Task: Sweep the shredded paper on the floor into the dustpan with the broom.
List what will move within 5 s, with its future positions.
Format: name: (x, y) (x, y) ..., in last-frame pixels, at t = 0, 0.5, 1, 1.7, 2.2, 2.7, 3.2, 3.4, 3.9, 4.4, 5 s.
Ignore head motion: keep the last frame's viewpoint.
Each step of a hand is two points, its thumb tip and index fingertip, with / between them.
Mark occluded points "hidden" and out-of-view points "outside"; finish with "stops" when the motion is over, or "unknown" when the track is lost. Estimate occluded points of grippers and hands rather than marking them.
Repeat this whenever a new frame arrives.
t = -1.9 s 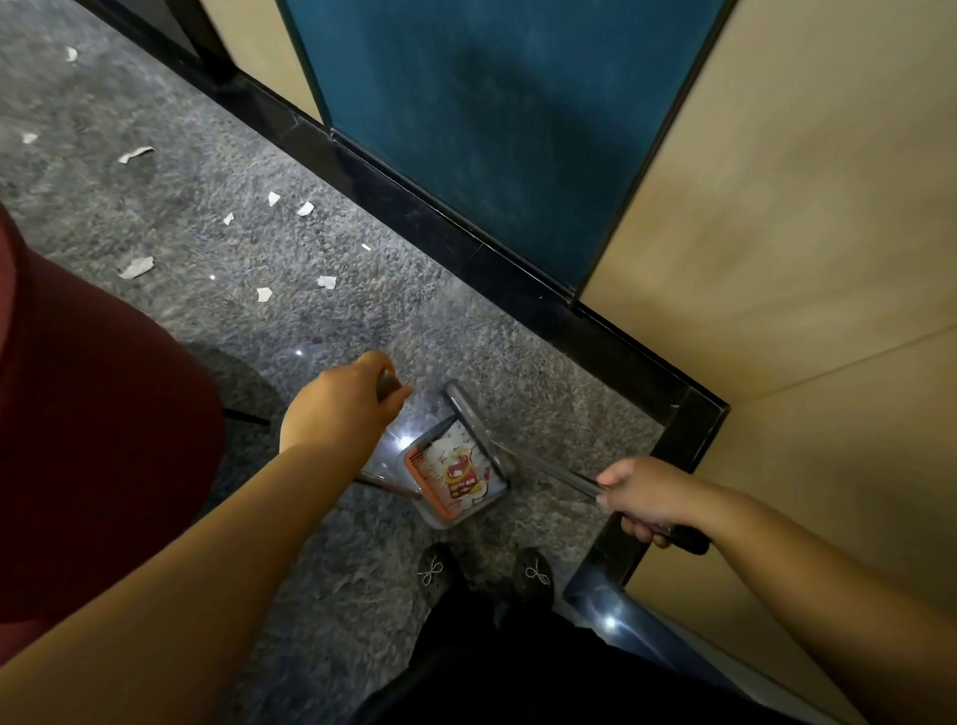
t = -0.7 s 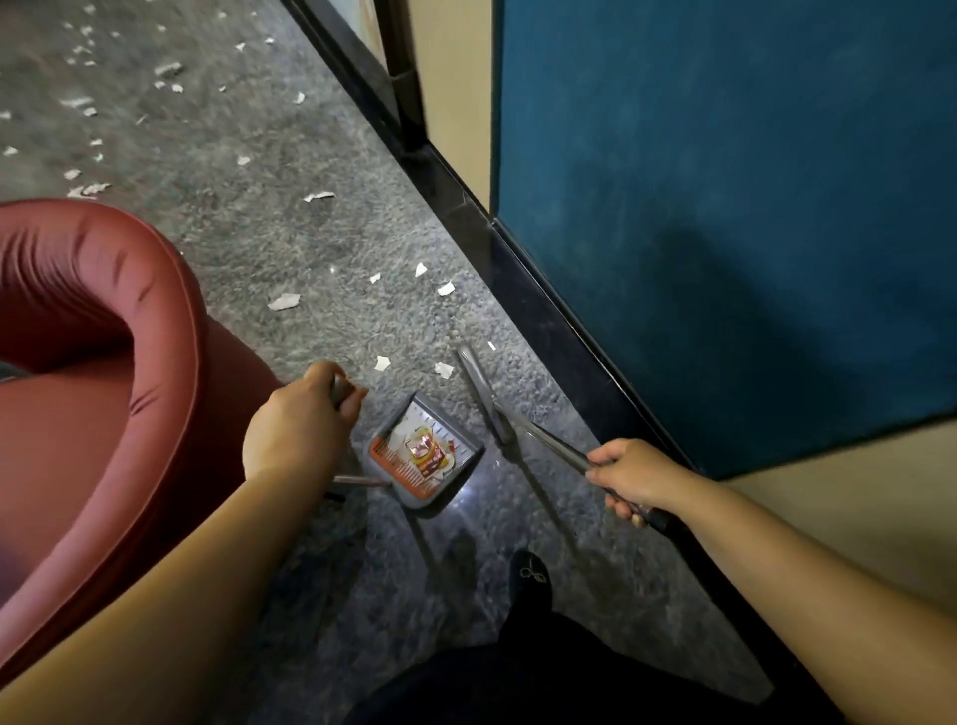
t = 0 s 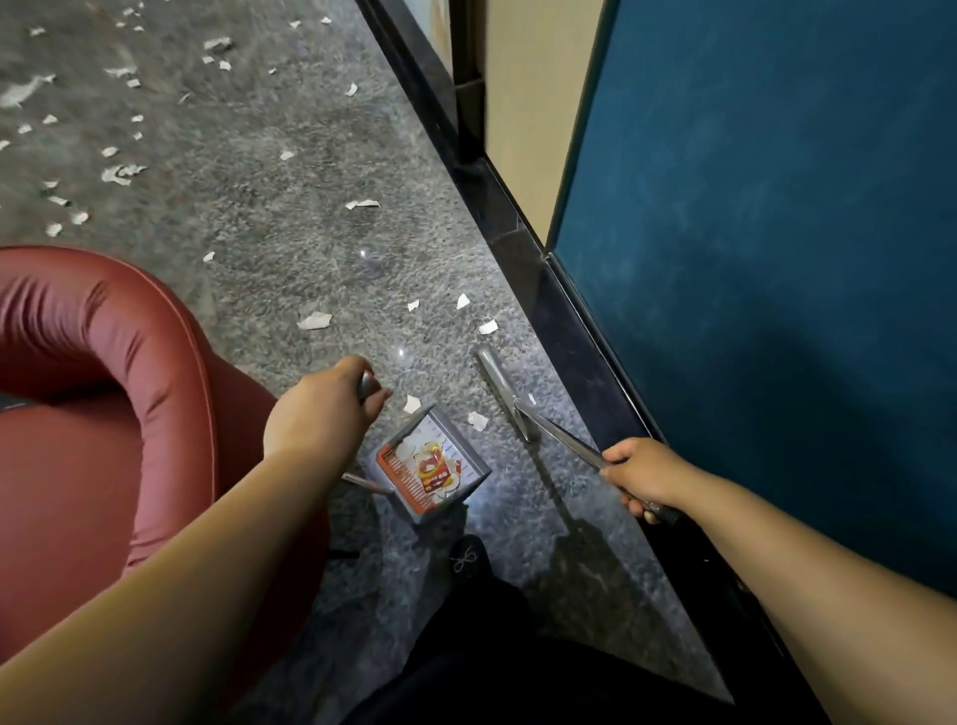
gray broom with metal handle: (546, 426) (481, 404) (501, 396) (604, 340) (583, 348) (527, 316) (433, 334) (404, 342) (406, 401) (430, 363) (525, 235)
gray and orange long-handled dustpan: (429, 465) (392, 421) (410, 397) (515, 343) (525, 337) (476, 359) (384, 418) (368, 433) (340, 453) (355, 420) (428, 257)
left hand: (387, 388)/(364, 382) (373, 345)/(354, 346) (389, 332)/(371, 325) (486, 281)/(465, 274) (487, 280)/(466, 272) (405, 313)/(382, 321) (303, 384)/(281, 397) (274, 395)/(253, 412) (255, 400)/(239, 419) (283, 370)/(259, 378) (374, 206)/(354, 207)
right hand: (603, 473)/(603, 457) (528, 429)/(530, 437) (559, 428)/(556, 417) (656, 370)/(654, 378) (643, 360)/(631, 361) (590, 321)/(580, 317) (481, 329)/(478, 325) (451, 332)/(452, 337) (451, 370)/(448, 372) (489, 359)/(481, 357) (567, 251)/(561, 250)

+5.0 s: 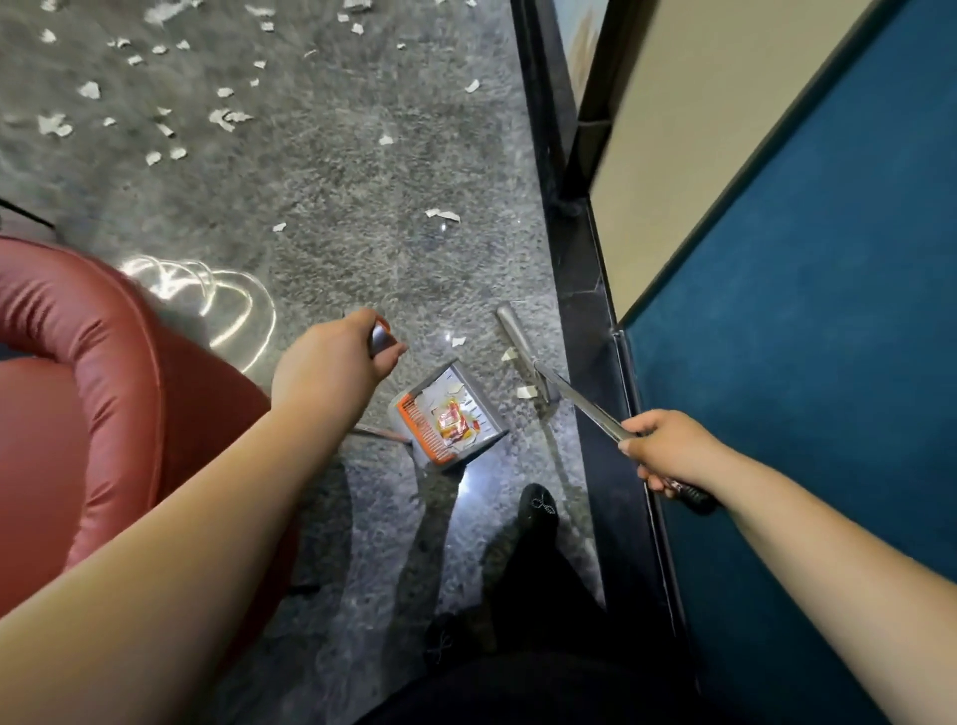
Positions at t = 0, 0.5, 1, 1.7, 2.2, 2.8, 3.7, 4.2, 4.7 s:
gray broom with metal handle: (580, 402) (608, 318) (577, 344) (531, 267) (445, 249) (392, 228) (314, 167) (324, 169) (353, 70)
gray and orange long-handled dustpan: (449, 417) (499, 326) (499, 316) (422, 286) (353, 255) (308, 228) (242, 186) (251, 161) (290, 50)
left hand: (403, 342)/(381, 331) (469, 253)/(449, 246) (466, 243)/(445, 237) (356, 220)/(336, 220) (308, 180)/(288, 184) (251, 166)/(235, 174) (184, 146)/(164, 157) (186, 119)/(165, 128) (226, 14)/(211, 19)
right hand: (624, 446)/(618, 438) (655, 346)/(657, 358) (636, 357)/(622, 354) (568, 281)/(567, 280) (480, 261)/(481, 270) (440, 233)/(440, 230) (359, 155)/(360, 153) (368, 144)/(362, 149) (396, 65)/(391, 71)

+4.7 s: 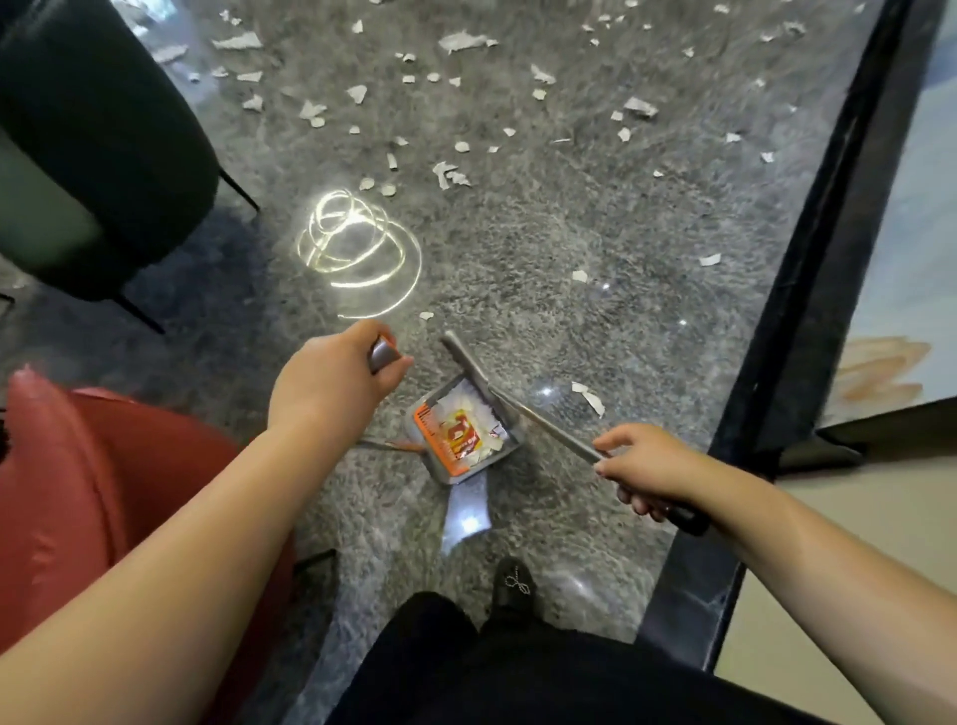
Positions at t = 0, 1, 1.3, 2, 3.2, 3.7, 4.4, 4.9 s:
gray broom with metal handle: (541, 422) (635, 351) (605, 352) (572, 306) (490, 262) (448, 225) (449, 216) (392, 233)
gray and orange long-handled dustpan: (461, 429) (551, 287) (548, 283) (491, 269) (382, 230) (379, 223) (357, 216) (318, 220)
left hand: (408, 357)/(388, 353) (569, 217)/(549, 213) (573, 207)/(553, 205) (466, 195)/(447, 194) (342, 169)/(324, 172) (326, 169)/(306, 167) (289, 149)/(272, 154) (259, 145)/(242, 155)
right hand: (596, 464)/(588, 446) (654, 391)/(652, 403) (634, 390)/(636, 391) (603, 341)/(608, 336) (524, 280)/(528, 278) (492, 236)/(489, 235) (484, 225)/(489, 233) (436, 235)/(433, 236)

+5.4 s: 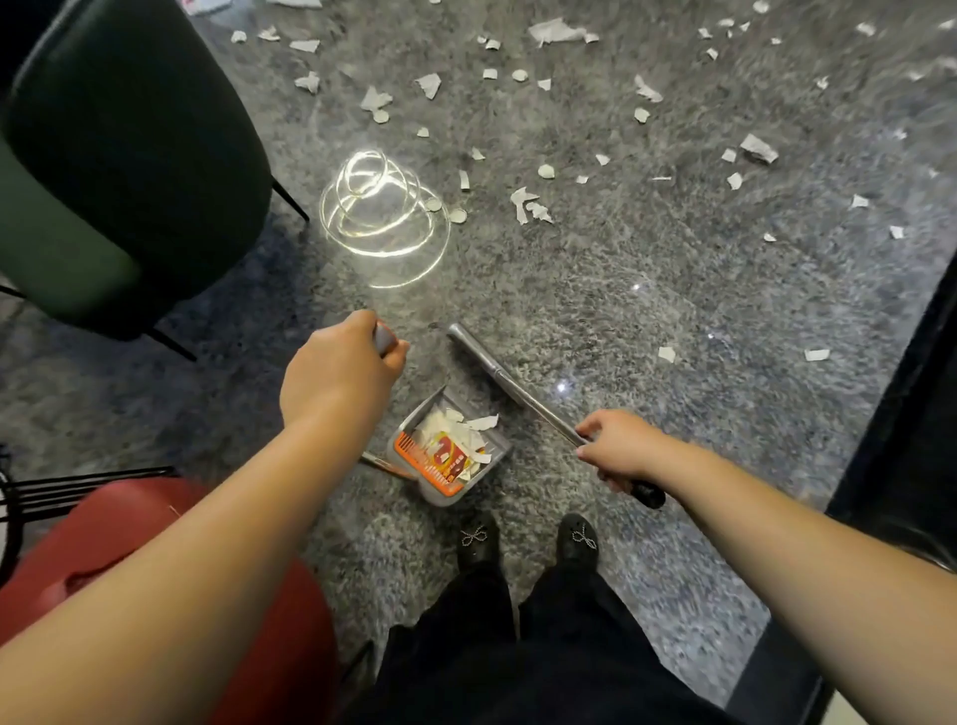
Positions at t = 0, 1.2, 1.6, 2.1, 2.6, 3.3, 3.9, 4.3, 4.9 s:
gray broom with metal handle: (535, 405) (699, 369) (856, 329) (892, 301) (859, 284) outside outside outside outside
gray and orange long-handled dustpan: (449, 447) (602, 332) (776, 270) (849, 236) (845, 219) outside outside outside outside
left hand: (396, 336)/(375, 354) (573, 241)/(556, 228) (770, 186)/(751, 172) (860, 152)/(841, 139) (855, 135)/(836, 133) outside outside outside outside
right hand: (583, 452)/(578, 442) (748, 430)/(740, 411) (904, 386)/(891, 375) (933, 335)/(918, 338) (925, 329)/(902, 322) outside outside outside outside

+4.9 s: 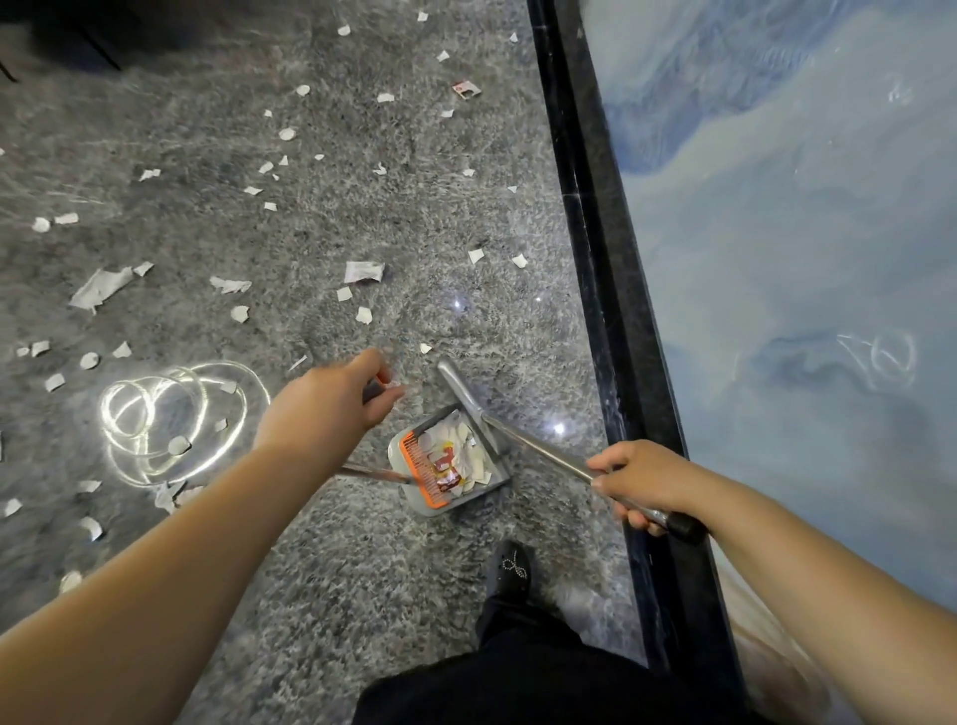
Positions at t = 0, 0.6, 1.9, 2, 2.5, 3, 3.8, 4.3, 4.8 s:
gray broom with metal handle: (537, 445) (494, 361) (343, 269) (337, 253) (321, 160) (297, 140) (267, 159) (360, 125) (498, 103)
gray and orange long-handled dustpan: (447, 459) (358, 391) (230, 253) (214, 246) (182, 197) (181, 146) (167, 146) (256, 88) (364, 57)
large rectangular paper piece: (363, 272) (363, 272) (363, 272) (363, 272) (363, 272) (346, 288) (304, 318) hidden hidden
left hand: (399, 385)/(375, 379) (273, 336)/(250, 341) (178, 175)/(161, 183) (151, 167)/(133, 176) (120, 121)/(101, 131) (120, 77)/(103, 89) (102, 83)/(89, 90) (205, 28)/(196, 32) outside
right hand: (593, 482)/(584, 462) (535, 393)/(535, 375) (378, 284)/(381, 281) (369, 268)/(374, 265) (346, 164)/(354, 164) (324, 132)/(334, 146) (297, 150)/(302, 162) (385, 138)/(392, 141) (512, 117)/(518, 119)

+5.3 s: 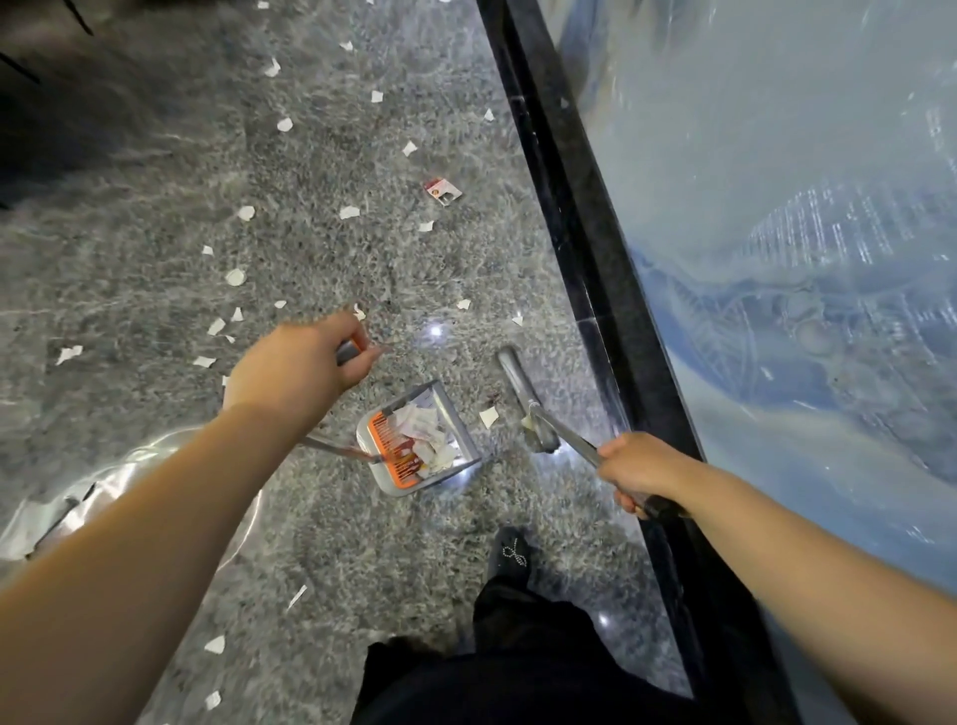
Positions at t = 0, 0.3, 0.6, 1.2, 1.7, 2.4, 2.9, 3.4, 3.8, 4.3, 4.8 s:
gray broom with metal handle: (568, 435) (511, 448) (486, 446) (492, 341) (541, 237) (451, 217) (392, 165) (316, 189) (239, 233) (157, 210) (113, 163)
gray and orange long-handled dustpan: (417, 439) (413, 436) (389, 440) (352, 328) (377, 213) (375, 184) (307, 175) (157, 212) (108, 220) (3, 224) outside
left hand: (376, 350)/(354, 353) (371, 346)/(350, 350) (350, 357)/(328, 360) (293, 241)/(274, 247) (338, 138)/(319, 141) (335, 98)/(317, 103) (194, 119)/(177, 125) (64, 158)/(47, 168) (14, 172)/outside outside outside
right hand: (604, 473)/(600, 478) (560, 480)/(550, 461) (539, 481)/(527, 461) (527, 378)/(529, 359) (572, 262)/(564, 261) (498, 215)/(486, 217) (439, 171)/(429, 169) (348, 193)/(357, 206) (283, 229)/(284, 232) (202, 208)/(212, 207) (151, 152)/(167, 157)

